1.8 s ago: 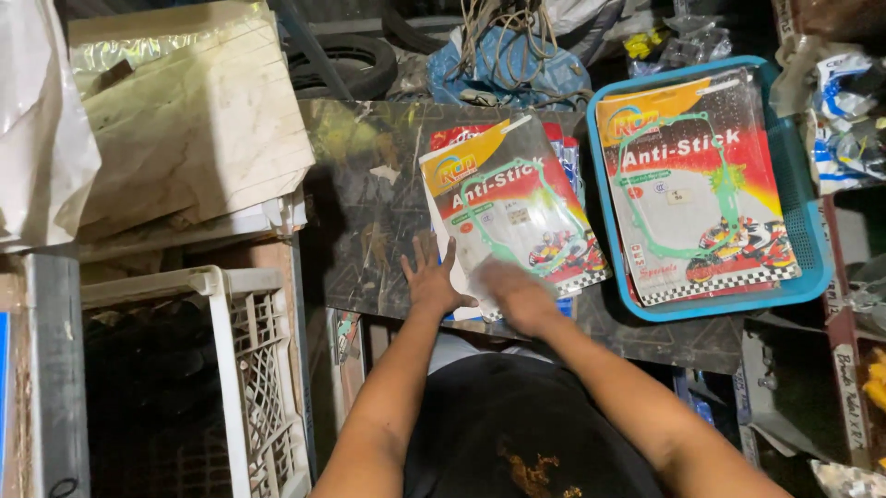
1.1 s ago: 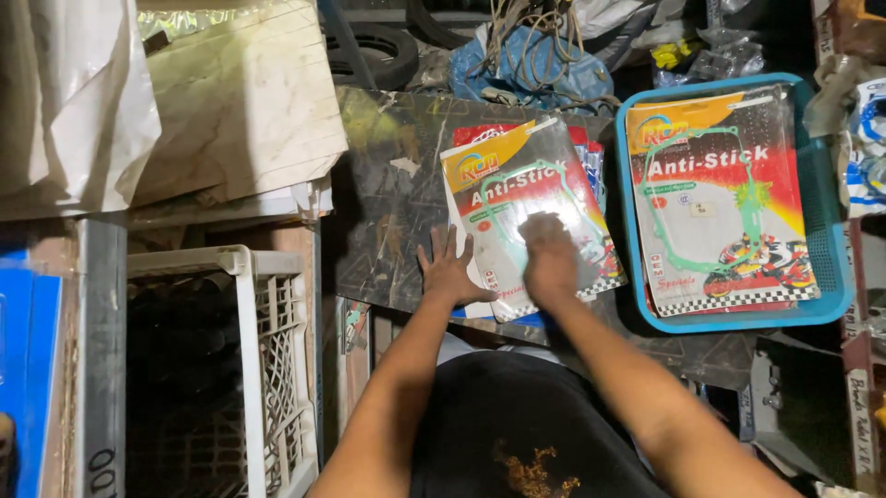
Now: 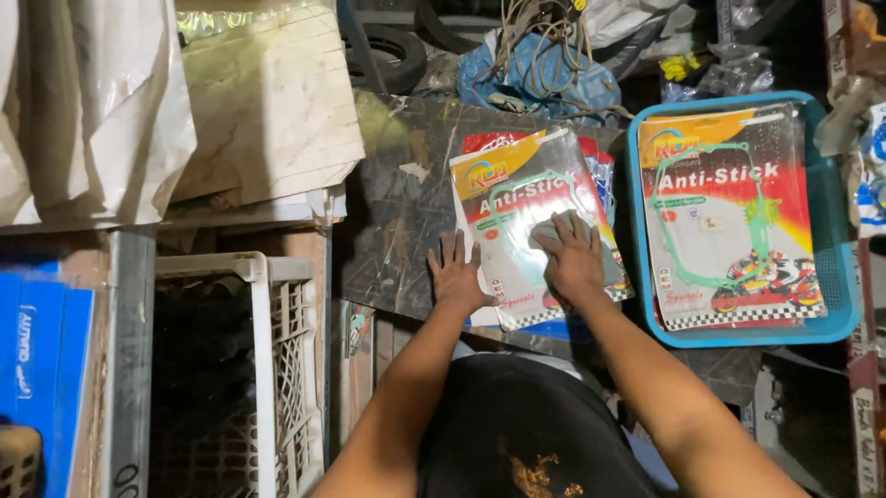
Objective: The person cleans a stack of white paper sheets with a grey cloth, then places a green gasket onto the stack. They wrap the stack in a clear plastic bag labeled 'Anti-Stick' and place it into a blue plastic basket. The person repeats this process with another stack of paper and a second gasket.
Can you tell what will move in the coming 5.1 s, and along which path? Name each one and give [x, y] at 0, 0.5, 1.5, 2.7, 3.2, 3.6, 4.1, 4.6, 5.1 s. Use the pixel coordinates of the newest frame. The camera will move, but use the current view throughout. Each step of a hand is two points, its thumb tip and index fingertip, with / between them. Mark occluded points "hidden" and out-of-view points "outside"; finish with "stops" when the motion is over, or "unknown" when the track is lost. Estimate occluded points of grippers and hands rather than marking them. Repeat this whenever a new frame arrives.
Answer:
grey cloth: [556, 235] [547, 230] [513, 233] [572, 196] [500, 192] [507, 162] [543, 165] [571, 234] [594, 253]
left hand: [498, 301]/[475, 244] [498, 299]/[467, 227] [494, 292]/[455, 228] [494, 296]/[475, 225] [494, 296]/[475, 225] [502, 292]/[477, 229] [498, 292]/[475, 237] [496, 287]/[473, 235] [488, 259]/[464, 239]
right hand: [550, 258]/[532, 239] [524, 254]/[515, 233] [487, 255]/[471, 226] [551, 207]/[565, 180] [497, 211]/[493, 183] [494, 174]/[503, 146] [517, 186]/[535, 170] [557, 251]/[570, 222] [594, 269]/[596, 243]

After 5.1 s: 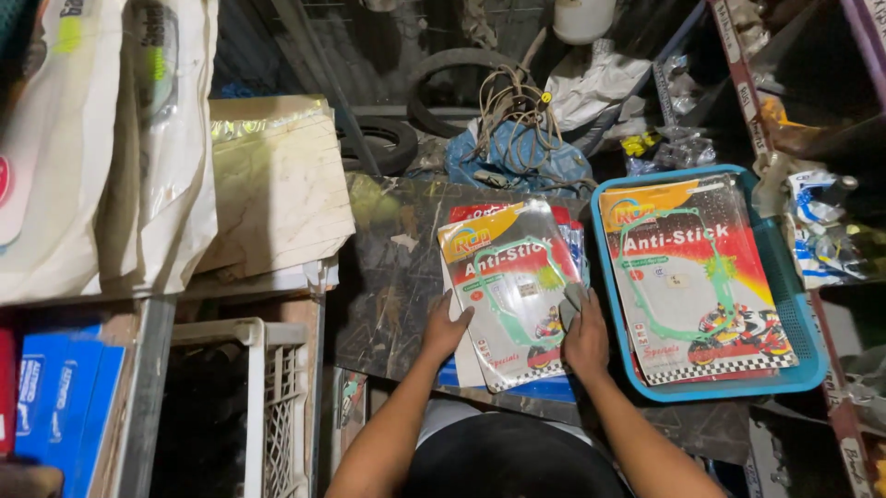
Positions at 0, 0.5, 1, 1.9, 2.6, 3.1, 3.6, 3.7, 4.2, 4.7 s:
grey cloth: [573, 302] [563, 298] [542, 314] [563, 302] [525, 323] [503, 327] [544, 288] [488, 319] [478, 282] [467, 281]
Anti-Stick green gasket package: [515, 292] [504, 295] [525, 294] [513, 286] [518, 289] [519, 281] [514, 276] [515, 278] [520, 274] [522, 276]
left hand: [474, 311]/[452, 294] [469, 299]/[458, 295] [484, 312]/[468, 295] [482, 349]/[477, 349] [481, 337]/[478, 344] [477, 327]/[478, 335] [485, 342]/[480, 337] stops
right hand: [575, 317]/[574, 292] [572, 308]/[564, 293] [533, 342]/[537, 311] [544, 327]/[546, 300] [516, 344]/[516, 318] [519, 331]/[524, 303] [522, 319]/[528, 297] [483, 346]/[478, 331] [475, 306]/[463, 292] [474, 304]/[465, 291]

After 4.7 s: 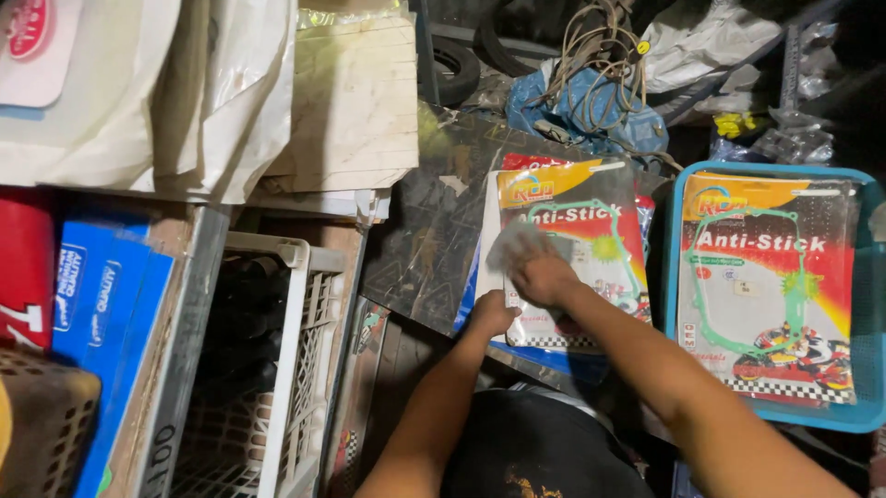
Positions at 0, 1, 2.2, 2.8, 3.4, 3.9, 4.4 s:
grey cloth: [514, 248] [561, 268] [598, 248] [672, 279] [556, 294] [514, 270] [511, 245]
Anti-Stick green gasket package: [572, 255] [567, 258] [569, 257] [619, 192] [563, 275] [554, 264] [553, 262]
left hand: [517, 314]/[506, 307] [514, 313]/[502, 304] [520, 307]/[511, 303] [564, 261]/[591, 229] [543, 338]/[539, 330] [543, 350]/[528, 314] [544, 342]/[524, 298]
right hand: [516, 273]/[509, 258] [557, 296]/[552, 272] [582, 270]/[580, 249] [702, 275]/[713, 260] [556, 320]/[545, 297] [520, 299]/[512, 274] [507, 260]/[502, 239]

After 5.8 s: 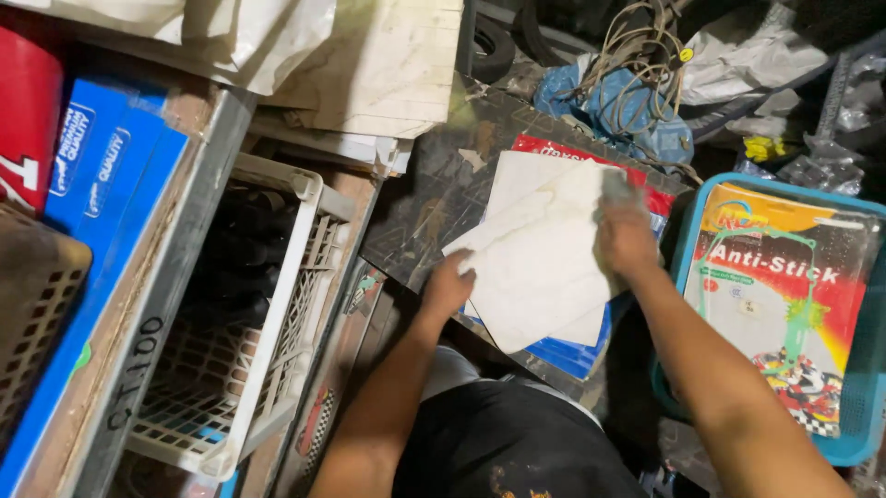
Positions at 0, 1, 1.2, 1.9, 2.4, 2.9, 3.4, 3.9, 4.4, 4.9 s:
grey cloth: [617, 194] [592, 262] [602, 257] [522, 321] [562, 296] [560, 292] [604, 305] [593, 258] [677, 285] [780, 359]
Anti-Stick green gasket package: [545, 257] [548, 260] [545, 256] [547, 260] [546, 261] [554, 262] [551, 267] [624, 178] [623, 194] [720, 272]
left hand: [475, 274]/[474, 256] [500, 279]/[468, 253] [505, 288]/[469, 255] [506, 291]/[476, 271] [506, 291]/[477, 271] [499, 276]/[478, 268] [496, 243]/[480, 237] [565, 234]/[562, 220] [554, 223]/[535, 198] [625, 289]/[618, 273]
right hand: [588, 222]/[589, 206] [562, 299]/[571, 280] [554, 296]/[574, 278] [517, 363]/[523, 338] [536, 332]/[549, 312] [544, 330]/[547, 309] [594, 309]/[611, 301] [579, 250]/[591, 235] [669, 275]/[665, 267] [757, 349]/[774, 344]

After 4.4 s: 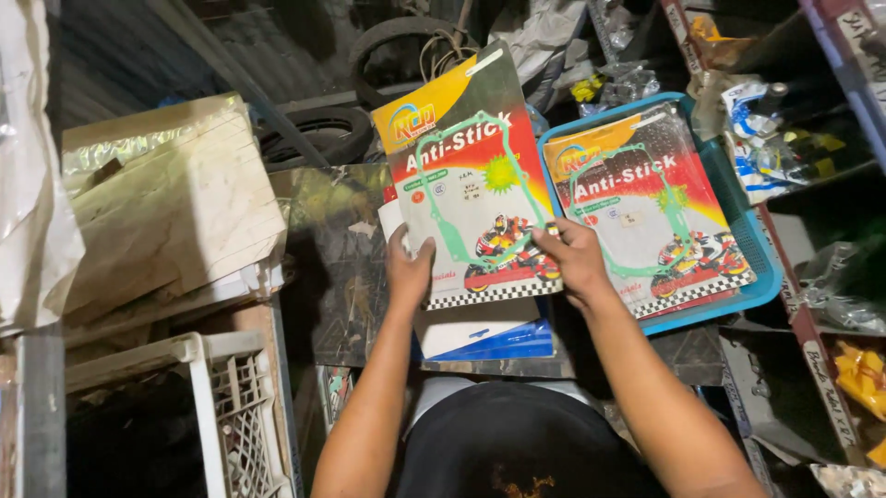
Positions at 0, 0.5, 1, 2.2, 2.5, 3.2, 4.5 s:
grey cloth: [551, 235] [684, 240] [735, 242] [526, 257] [530, 259] [496, 208] [491, 179]
Anti-Stick green gasket package: [471, 187] [587, 200] [633, 210] [655, 206] stops
Anti-Stick green gasket package: [473, 326] [473, 326] [473, 326] [448, 245] [456, 242] [441, 220] [413, 207]
left hand: [435, 240]/[413, 227] [530, 257]/[520, 246] [602, 257]/[587, 248] [426, 278]/[403, 273] [444, 287]/[436, 276] [466, 301]/[445, 259] [462, 312]/[439, 269]
right hand: [538, 232]/[535, 225] [661, 242]/[674, 230] [710, 248]/[735, 227] [523, 271]/[528, 247] [516, 286]/[521, 266] [481, 244]/[494, 223] [457, 199]/[482, 196]

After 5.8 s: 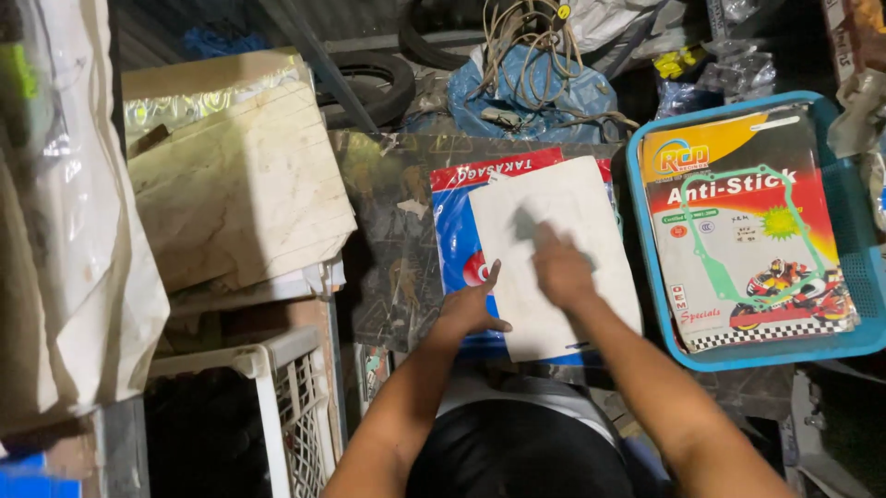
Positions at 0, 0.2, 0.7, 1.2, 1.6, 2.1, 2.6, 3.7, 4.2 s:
grey cloth: [533, 224] [597, 218] [589, 270] [573, 299] [625, 296] [622, 266] [621, 252] [584, 249] [503, 229]
Anti-Stick green gasket package: [555, 257] [553, 260] [553, 261] [557, 262] [555, 264] [552, 266] [536, 244] [532, 276] [529, 275]
left hand: [511, 327]/[496, 265] [506, 320]/[487, 266] [507, 325]/[488, 269] [505, 325]/[488, 274] [510, 328]/[491, 278] [508, 316]/[485, 275] [471, 262]/[463, 263] [506, 327]/[501, 281] [507, 331]/[516, 288]
right hand: [534, 257]/[540, 238] [564, 255]/[581, 229] [551, 308]/[576, 280] [555, 339]/[571, 317] [586, 325]/[606, 299] [609, 277]/[621, 251] [612, 274]/[614, 256] [565, 290]/[579, 255] [498, 268]/[500, 241]

